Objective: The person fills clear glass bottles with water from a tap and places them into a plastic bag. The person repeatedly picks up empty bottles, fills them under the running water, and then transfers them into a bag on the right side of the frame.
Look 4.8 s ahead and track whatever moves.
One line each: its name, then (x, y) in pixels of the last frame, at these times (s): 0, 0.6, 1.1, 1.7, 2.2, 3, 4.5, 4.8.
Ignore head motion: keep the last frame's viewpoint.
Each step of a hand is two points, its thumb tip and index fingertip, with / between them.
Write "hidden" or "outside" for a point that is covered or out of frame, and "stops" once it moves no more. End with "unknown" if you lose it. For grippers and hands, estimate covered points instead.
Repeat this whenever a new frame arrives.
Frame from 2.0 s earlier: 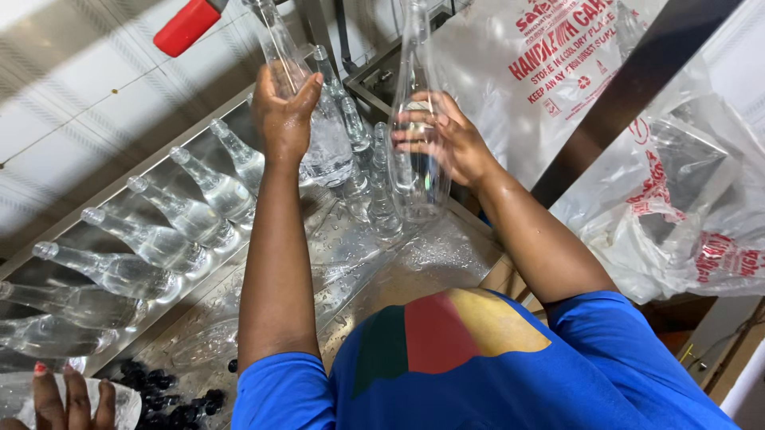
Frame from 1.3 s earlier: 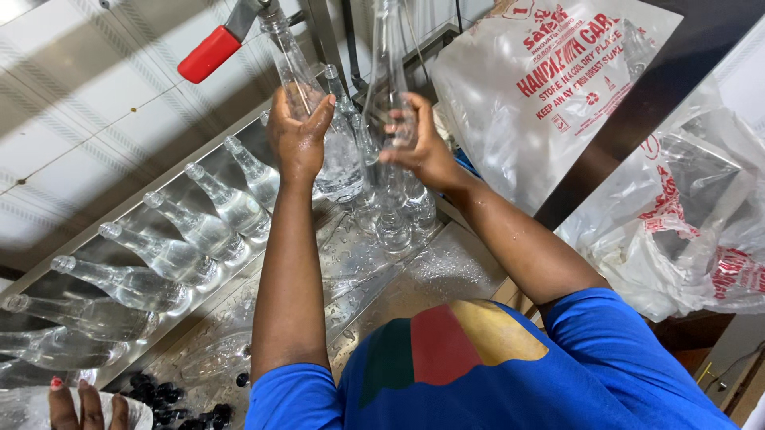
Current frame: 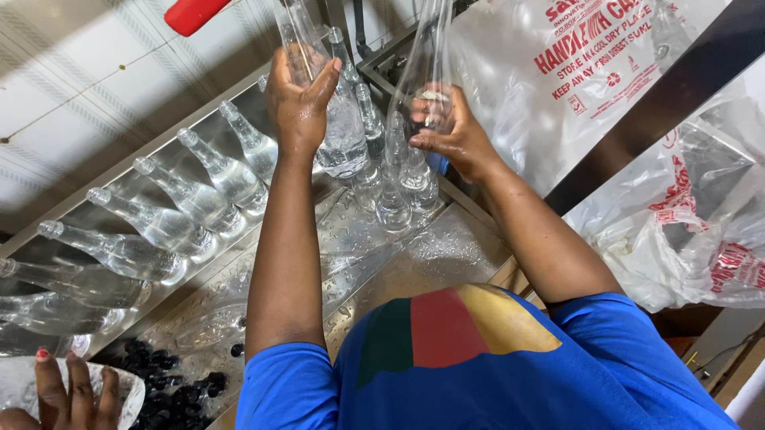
clear glass bottle: (325, 102) (323, 91) (320, 98) (332, 116) (335, 120) (312, 125) (321, 128) (317, 117)
clear glass bottle: (424, 84) (406, 75) (400, 70) (394, 77) (377, 84) (376, 70) stops
left hand: (339, 60)/(298, 46) (340, 61)/(303, 49) (339, 61)/(299, 47) (335, 63)/(305, 63) (333, 65)/(303, 65) (334, 66)/(304, 62) (340, 77)/(297, 58) (338, 79)/(294, 58)
right hand: (412, 139)/(431, 86) (391, 140)/(423, 71) (387, 139)/(417, 65) (385, 153)/(434, 62) (377, 158)/(402, 78) (380, 142)/(409, 66) (384, 136)/(412, 63) (382, 134)/(410, 63)

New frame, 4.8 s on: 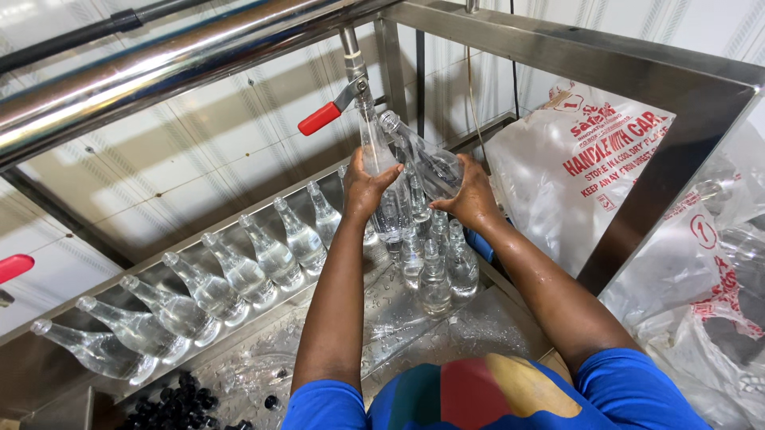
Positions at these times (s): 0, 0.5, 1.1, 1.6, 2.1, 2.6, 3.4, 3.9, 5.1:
clear glass bottle: (382, 179) (387, 178) (371, 202) (358, 187) (355, 185) (362, 222) (371, 256) stops
clear glass bottle: (430, 164) (432, 161) (431, 163) (420, 162) (428, 161) (395, 185) (405, 204) (393, 190) (385, 188)
clear glass bottle: (394, 338) (394, 338) (394, 338) (394, 338) (394, 338) (394, 338) (394, 338) (340, 247) (435, 221)
left hand: (400, 167)/(370, 153) (405, 162)/(382, 151) (389, 193)/(362, 180) (375, 194)/(344, 176) (378, 189)/(350, 172) (386, 246)/(361, 232) (373, 345)/(373, 316) (352, 245)/(328, 209) (349, 161)/(368, 171)
right hand: (431, 212)/(458, 160) (433, 211)/(459, 159) (431, 208)/(456, 156) (419, 214)/(444, 161) (427, 211)/(453, 155) (389, 215)/(407, 168) (402, 220)/(405, 174) (396, 218)/(402, 177) (463, 223)/(421, 223)

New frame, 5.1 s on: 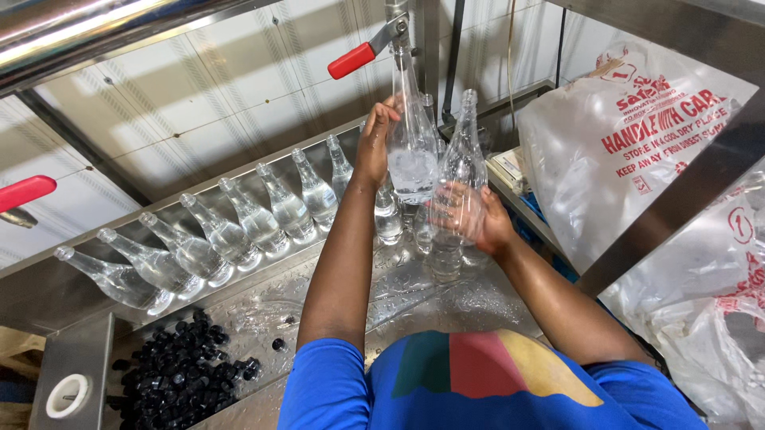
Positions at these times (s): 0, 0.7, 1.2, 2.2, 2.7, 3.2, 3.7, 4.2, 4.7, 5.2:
clear glass bottle: (459, 179) (469, 144) (461, 134) (457, 160) (456, 180) (451, 178) (449, 176) (449, 174) (451, 161) (461, 127)
left hand: (378, 108)/(395, 122) (428, 107)/(410, 101) (427, 104)/(410, 102) (430, 105)/(397, 85) (416, 104)/(400, 96) (330, 60)/(340, 47) (310, 80)/(308, 51) (331, 100)/(325, 79) (421, 129)/(401, 124) (419, 125)/(401, 119)
right hand: (487, 185)/(443, 182) (444, 211)/(465, 156) (445, 184)/(478, 127) (458, 186)/(445, 169) (480, 189)/(437, 165) (472, 196)/(434, 172) (467, 194)/(433, 169) (464, 194)/(431, 169) (448, 207)/(452, 161) (445, 184)/(482, 118)

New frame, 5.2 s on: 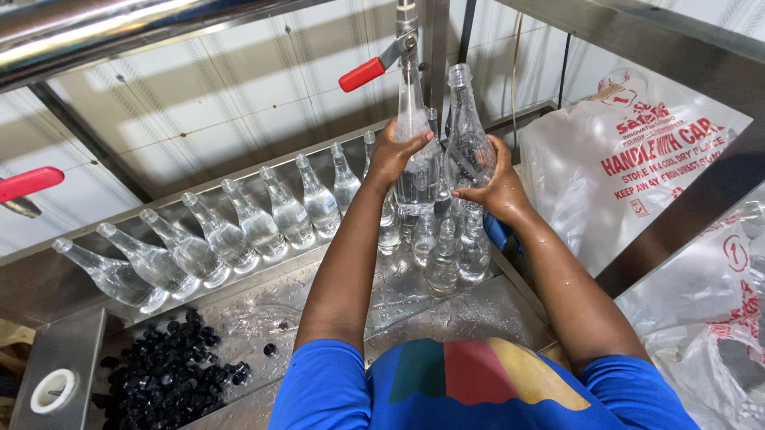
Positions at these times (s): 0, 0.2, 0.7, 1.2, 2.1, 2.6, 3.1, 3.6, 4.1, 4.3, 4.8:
clear glass bottle: (415, 155) (414, 153) (380, 164) (389, 161) (376, 205) (400, 236) (396, 253) stops
clear glass bottle: (469, 141) (463, 134) (436, 139) (454, 136) (411, 166) (431, 184) (437, 182) (408, 169) (415, 163) stops
clear glass bottle: (259, 322) (259, 322) (259, 322) (259, 322) (259, 322) (259, 322) (296, 306) (394, 186) (427, 186) (449, 183) (459, 161)
left hand: (427, 136)/(409, 130) (427, 139)/(410, 130) (400, 162)/(380, 148) (409, 159)/(387, 143) (394, 242)/(367, 230) (426, 254)/(402, 229) (321, 305)/(326, 301) (419, 151)/(418, 136) (428, 125)/(425, 129) (432, 120)/(398, 104) (434, 122)/(399, 103)
right hand: (449, 196)/(489, 134) (453, 187)/(485, 133) (433, 184)/(458, 130) (448, 183)/(474, 129) (401, 187)/(432, 138) (428, 198)/(440, 153) (433, 193)/(444, 154) (441, 189)/(424, 155) (438, 221)/(449, 172) (467, 200)/(464, 169) (468, 192)/(474, 163)

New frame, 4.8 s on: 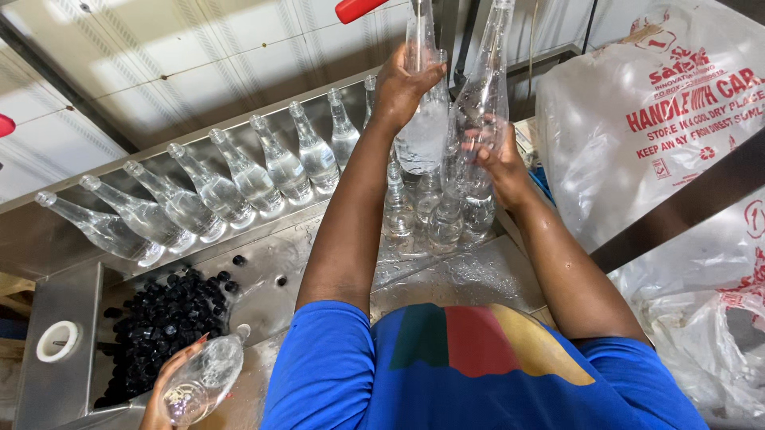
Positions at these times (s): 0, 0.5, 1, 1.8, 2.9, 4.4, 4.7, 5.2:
clear glass bottle: (421, 110) (422, 115) (422, 117) (421, 115) (419, 112) (374, 118) (373, 116) (395, 94)
clear glass bottle: (480, 110) (476, 127) (472, 130) (474, 132) (473, 126) (449, 85) (447, 86) (475, 91)
left hand: (446, 64)/(407, 41) (447, 67)/(419, 41) (447, 66)/(427, 45) (445, 67)/(424, 53) (443, 67)/(410, 45) (396, 104)/(371, 92) (393, 102)/(367, 85) (410, 100)/(381, 73)
right hand: (479, 147)/(487, 114) (460, 173)/(494, 109) (457, 182)/(485, 118) (458, 177)/(479, 125) (459, 176)/(479, 123) (437, 141)/(470, 81) (431, 147)/(465, 86) (461, 153)/(495, 91)

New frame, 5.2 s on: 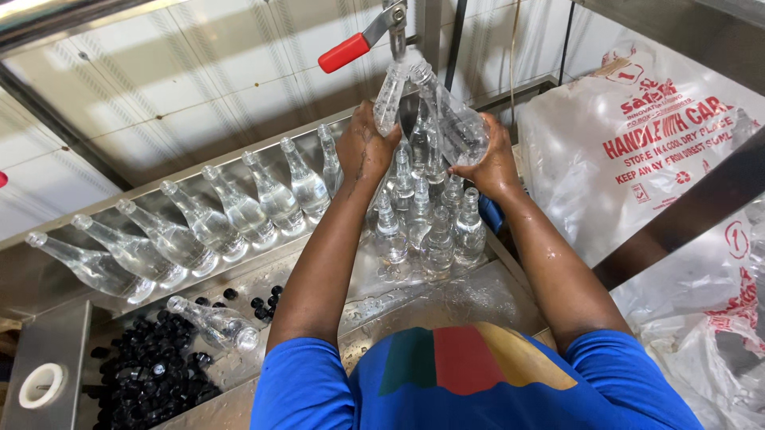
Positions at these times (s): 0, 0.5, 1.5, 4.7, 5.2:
clear glass bottle: (384, 125) (378, 229) (408, 254) stops
clear glass bottle: (455, 123) (404, 143) (424, 157) hidden (403, 132)
clear glass bottle: (219, 325) (219, 325) (214, 280) (483, 247) (465, 142)
left hand: (399, 129)/(371, 106) (399, 232)/(380, 210) (234, 283)/(183, 319) unknown
right hand: (450, 178)/(479, 119) (398, 173)/(425, 116) (417, 174)/(438, 126) (457, 282)/(492, 236) (448, 192)/(494, 129)

